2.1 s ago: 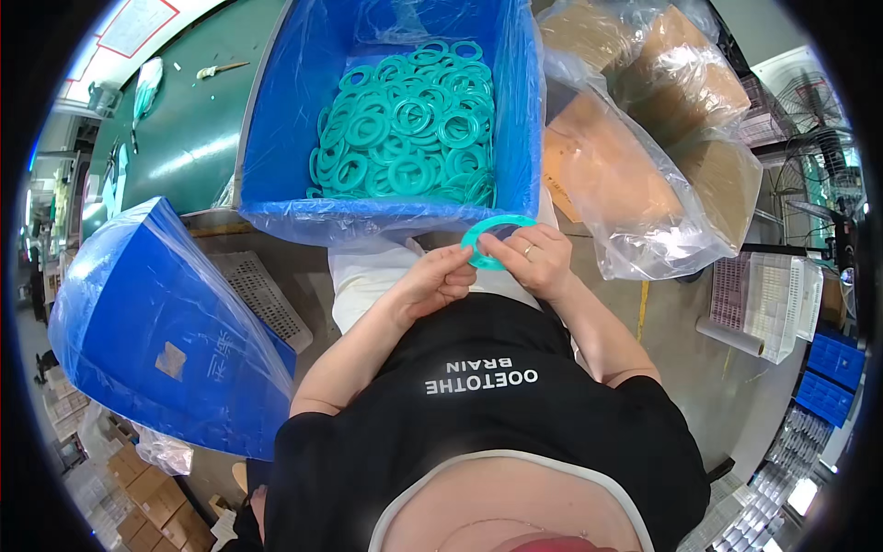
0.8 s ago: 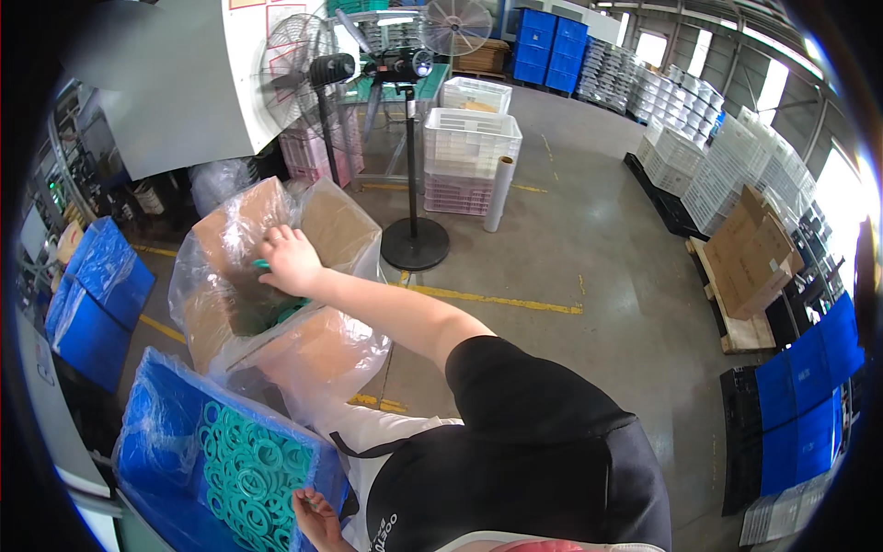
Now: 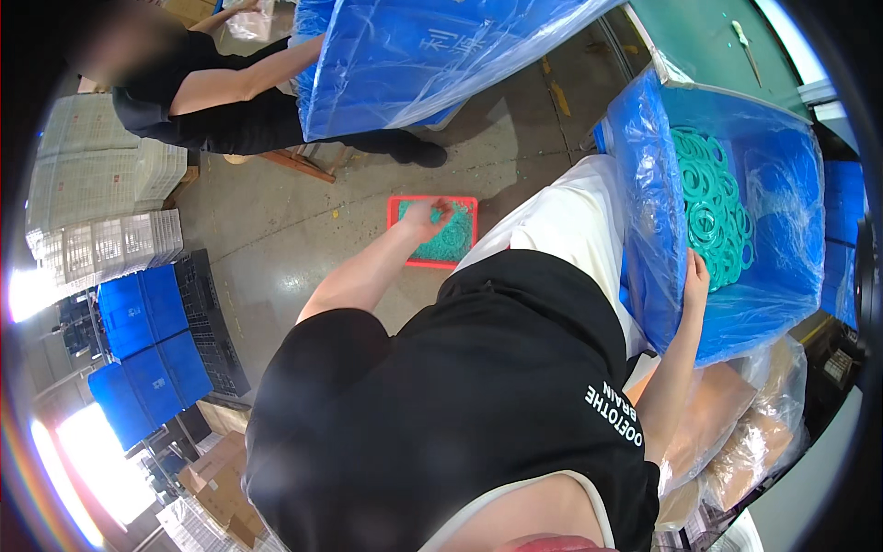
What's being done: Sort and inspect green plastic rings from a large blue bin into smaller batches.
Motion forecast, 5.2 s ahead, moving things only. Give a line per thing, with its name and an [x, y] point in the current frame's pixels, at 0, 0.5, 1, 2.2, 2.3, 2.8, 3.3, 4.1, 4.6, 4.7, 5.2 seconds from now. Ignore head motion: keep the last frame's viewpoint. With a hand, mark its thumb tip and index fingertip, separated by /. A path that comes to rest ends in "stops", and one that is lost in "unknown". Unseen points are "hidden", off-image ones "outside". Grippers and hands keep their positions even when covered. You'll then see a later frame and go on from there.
bunch of green plastic rings: hidden hidden hidden [688, 224] [686, 226] [697, 210] [689, 215] [699, 277] [680, 273] [681, 270] [714, 270]
left hand: [439, 196]/[444, 198] [410, 209]/[409, 218] [671, 100]/[699, 97] [712, 79]/[744, 75] stops
right hand: [690, 251]/[685, 247] [676, 268]/[674, 265] [659, 263]/[658, 262] [698, 224]/[705, 219] [696, 224]/[701, 218] [700, 216]/[716, 225] [697, 217]/[708, 220] [704, 275]/[713, 280] [683, 270]/[687, 266] [681, 270]/[685, 263] [722, 277]/[730, 273]

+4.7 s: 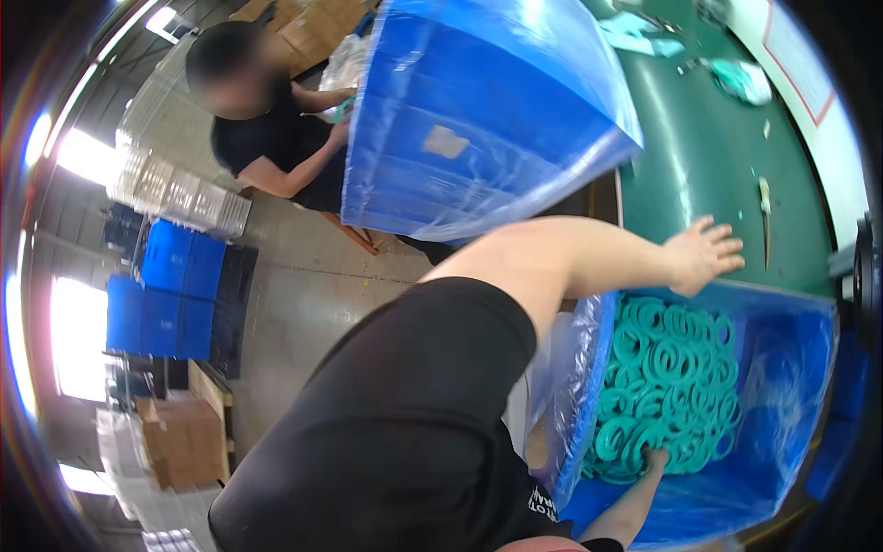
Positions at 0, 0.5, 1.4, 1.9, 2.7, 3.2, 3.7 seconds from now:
bunch of green plastic rings: [644, 447] [666, 459] [610, 493] outside [535, 540] [542, 520] [535, 518]
green plastic ring: hidden hidden hidden hidden [545, 472] [568, 470] [565, 477]
left hand: [704, 278]/[740, 263] [716, 281]/[747, 263] [636, 458]/[613, 466] [611, 466]/[606, 467] [567, 459]/[566, 464] [560, 467]/[570, 469] [546, 470]/[552, 477]
right hand: [643, 447]/[653, 441] [670, 468]/[683, 466] [626, 507]/[640, 509] outside/[598, 540] [562, 513]/[550, 505] [551, 489]/[562, 489] [555, 498]/[552, 497]

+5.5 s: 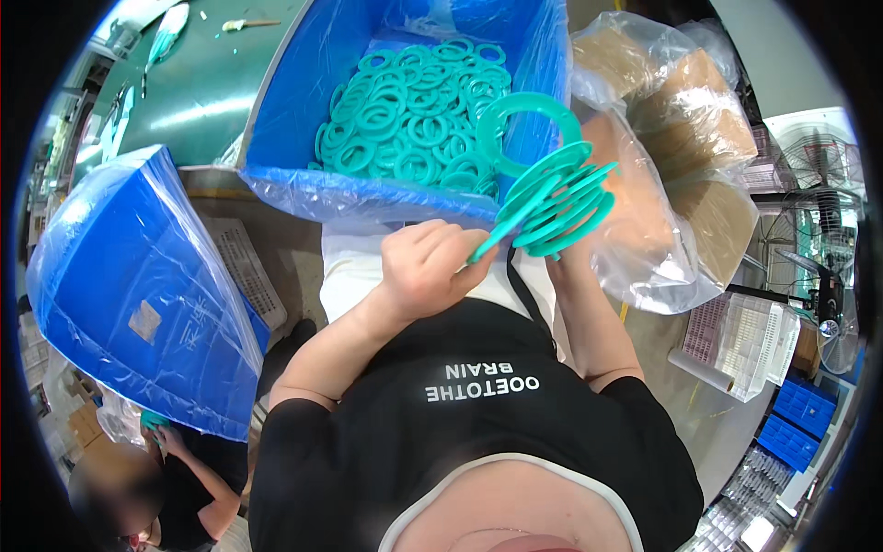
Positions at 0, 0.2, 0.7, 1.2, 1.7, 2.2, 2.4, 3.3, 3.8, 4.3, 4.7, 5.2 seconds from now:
bunch of green plastic rings: [560, 207] [552, 206] [683, 182] [557, 220] [521, 220] [512, 245] [559, 220] [516, 222] [506, 261] [526, 258] [628, 204] [515, 222]
green plastic ring: [528, 134] [517, 138] [662, 131] hidden hidden hidden hidden hidden hidden hidden hidden hidden
green plastic ring: [508, 225] [510, 200] [464, 164] [448, 184] [443, 189] [454, 197] [485, 184] [426, 208] [437, 250] [448, 249] [654, 142] hidden
left hand: [475, 235]/[470, 235] [481, 220]/[474, 228] [412, 166]/[427, 182] [409, 176]/[421, 201] [420, 215]/[441, 214] [437, 217]/[447, 220] [457, 231]/[473, 225] [395, 219]/[417, 229] [404, 216]/[421, 234] [402, 208]/[404, 213] [426, 224]/[439, 224] [416, 224]/[431, 225]
right hand: [564, 185]/[554, 181] [571, 173]/[566, 164] [677, 166]/[670, 164] [551, 178]/[539, 182] [478, 204]/[484, 192] [498, 214]/[499, 199] [514, 208]/[509, 195] [472, 203]/[467, 197] [481, 242]/[480, 228] [493, 244]/[497, 232] [615, 187]/[606, 188] [483, 198]/[485, 185]

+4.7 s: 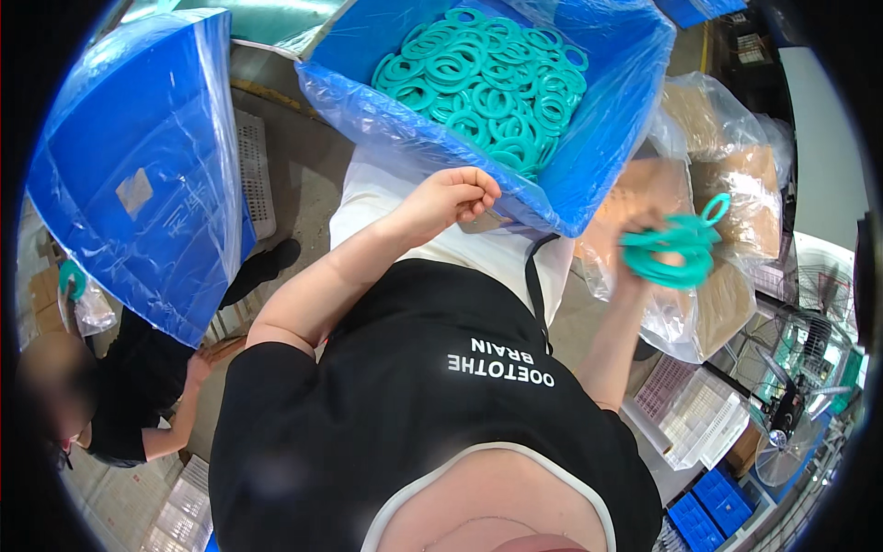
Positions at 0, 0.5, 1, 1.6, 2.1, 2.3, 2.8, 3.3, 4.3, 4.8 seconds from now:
bunch of green plastic rings: [668, 253] [565, 224] [566, 245] [543, 252] [541, 263] [547, 270] [594, 256] [553, 251] [548, 272] [547, 281]
green plastic ring: hidden hidden hidden hidden hidden hidden [565, 223] [521, 210] [505, 223] [498, 244]
left hand: [484, 190]/[497, 195] [476, 186]/[487, 193] [463, 154]/[469, 166] [478, 185]/[486, 196] [476, 179]/[472, 182] [472, 161]/[471, 161] [500, 199]/[509, 207] [501, 199]/[511, 218] [501, 192]/[505, 212] [500, 213]/[499, 211]
right hand: [663, 233]/[655, 230] [546, 188]/[549, 177] [558, 214]/[540, 208] [525, 216]/[527, 215] [521, 233]/[526, 233] [530, 234]/[533, 235] [583, 216]/[579, 215] [560, 200]/[566, 178] [534, 236]/[533, 232] [531, 251]/[528, 245]

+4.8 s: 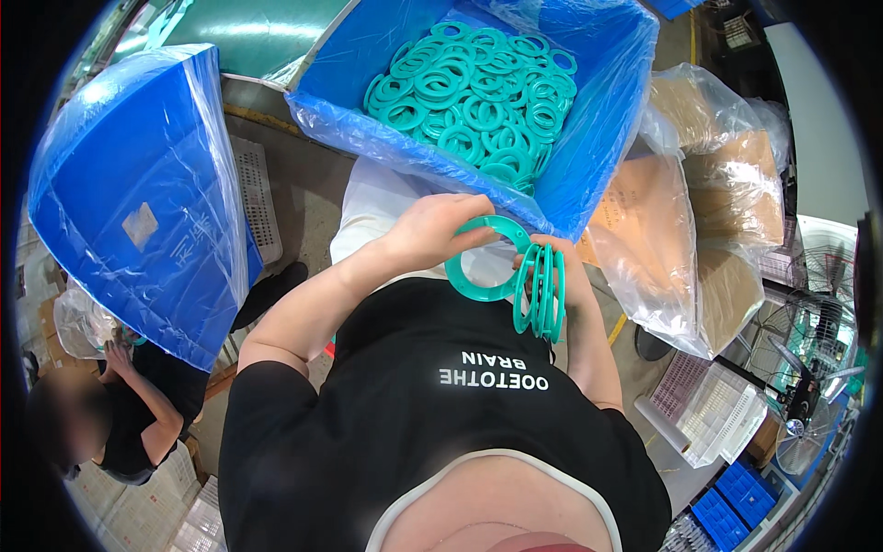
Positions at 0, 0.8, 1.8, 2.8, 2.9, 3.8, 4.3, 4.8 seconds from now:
bunch of green plastic rings: [541, 291] [526, 263] [665, 284] [533, 265] [531, 265] [553, 235] [537, 255] [673, 262]
green plastic ring: [488, 258] [506, 243] [698, 222] hidden hidden hidden hidden hidden
green plastic ring: hidden hidden hidden hidden hidden [552, 219] [511, 213] [691, 195]
left hand: [486, 228]/[485, 226] [513, 222]/[517, 236] [461, 170]/[471, 183] [508, 221]/[510, 235] [506, 224]/[504, 231] [527, 225]/[538, 221] [497, 190]/[496, 207] [472, 162]/[480, 182]
right hand: [522, 262]/[520, 257] [534, 242]/[535, 215] [655, 246]/[644, 229] [536, 243]/[535, 233] [536, 243]/[536, 232] [562, 216]/[556, 210] [541, 224]/[531, 226] [669, 233]/[663, 225]

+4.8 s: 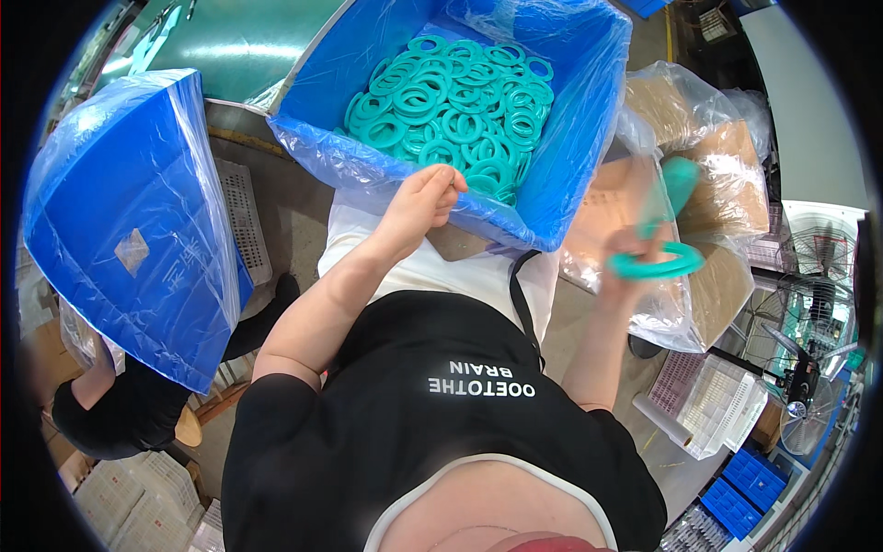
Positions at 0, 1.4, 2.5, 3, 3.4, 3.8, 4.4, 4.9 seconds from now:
bunch of green plastic rings: [655, 261] [509, 236] [517, 232] hidden hidden hidden hidden hidden
left hand: [452, 176]/[460, 196] [466, 196]/[459, 196] [467, 198]/[468, 207] [421, 173]/[419, 187] [296, 32]/[288, 45] [292, 39]/[279, 53] stops
right hand: [650, 232]/[643, 225] [527, 229]/[505, 239] [543, 222]/[526, 232] [630, 174]/[613, 163] [526, 89]/[527, 91] [525, 102]/[527, 88] [523, 101]/[521, 85] [531, 121]/[527, 103]

